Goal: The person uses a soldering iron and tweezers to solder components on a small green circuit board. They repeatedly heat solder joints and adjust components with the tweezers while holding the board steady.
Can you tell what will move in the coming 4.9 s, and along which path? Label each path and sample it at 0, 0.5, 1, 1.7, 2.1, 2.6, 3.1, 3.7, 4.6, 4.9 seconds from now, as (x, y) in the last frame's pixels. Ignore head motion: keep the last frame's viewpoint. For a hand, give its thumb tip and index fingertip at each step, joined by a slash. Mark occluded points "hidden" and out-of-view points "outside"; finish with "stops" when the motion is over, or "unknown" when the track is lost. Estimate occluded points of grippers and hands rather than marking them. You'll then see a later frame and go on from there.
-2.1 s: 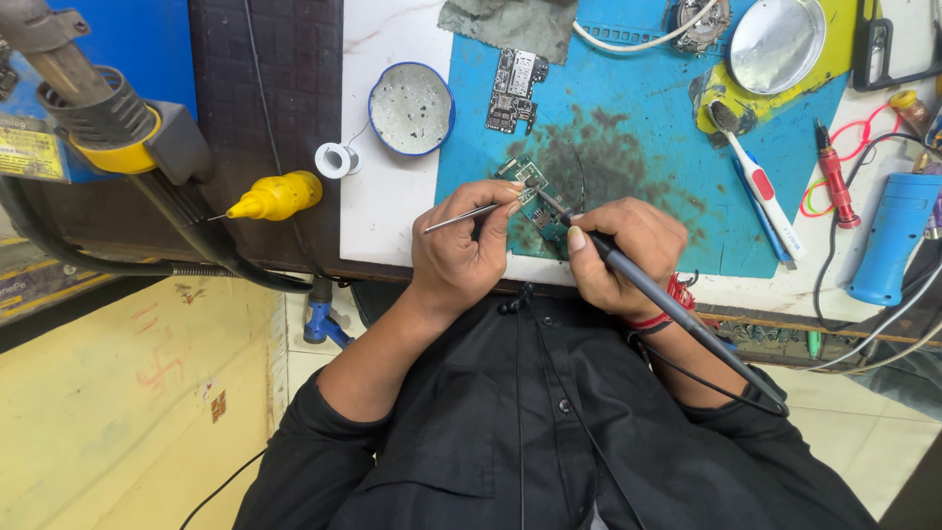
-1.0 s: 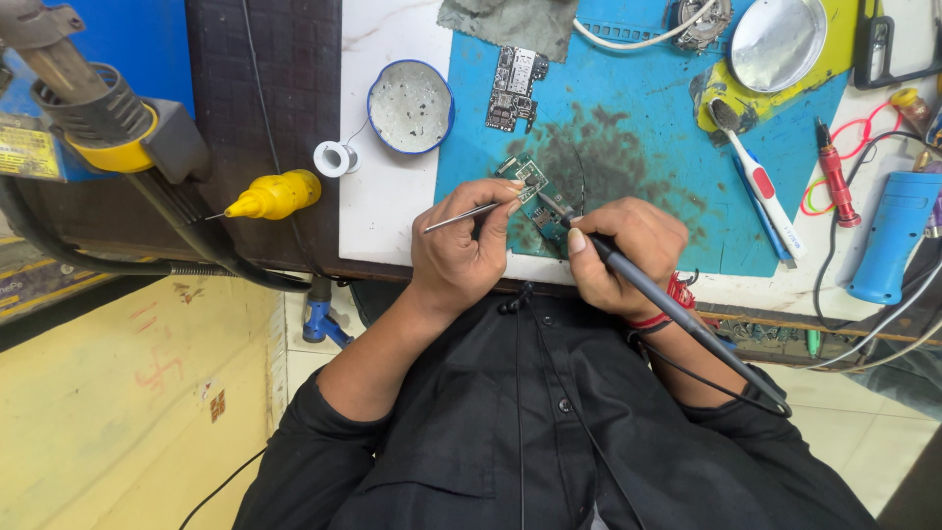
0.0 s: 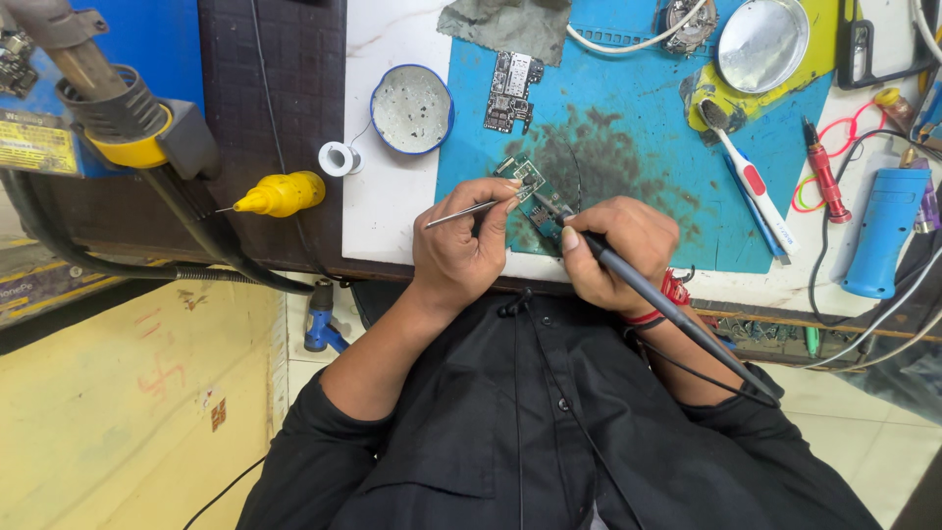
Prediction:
grey soldering iron: (642, 287) (631, 269) (584, 248) (639, 287) (636, 289) (636, 290) (640, 289) (642, 291) (643, 292) (630, 266)
small green circuit board: (536, 199) (536, 198) (548, 181) (555, 173) stops
right hand: (571, 226)/(579, 223) (577, 209)/(583, 188) (565, 199)/(566, 162) (571, 220)/(586, 219) (572, 221)/(584, 224) (571, 221)/(584, 224) (574, 222)/(586, 228) (578, 221)/(589, 231) (577, 223)/(588, 232) (585, 212)/(593, 194)

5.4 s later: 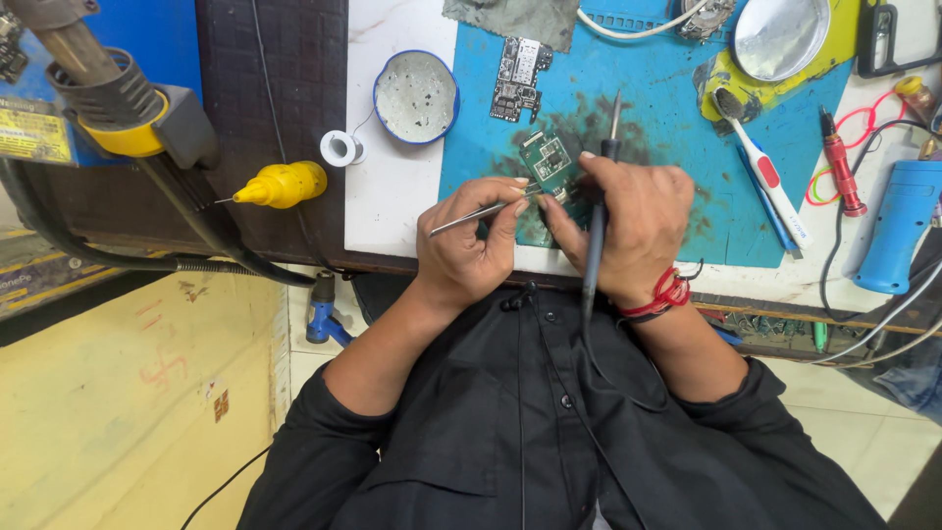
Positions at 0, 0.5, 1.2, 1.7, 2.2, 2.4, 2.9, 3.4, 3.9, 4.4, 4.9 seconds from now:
grey soldering iron: (596, 240) (671, 270) (663, 274) (662, 275) stops
right hand: (549, 200)/(582, 160) (594, 202)/(604, 188) (583, 211)/(588, 204) stops

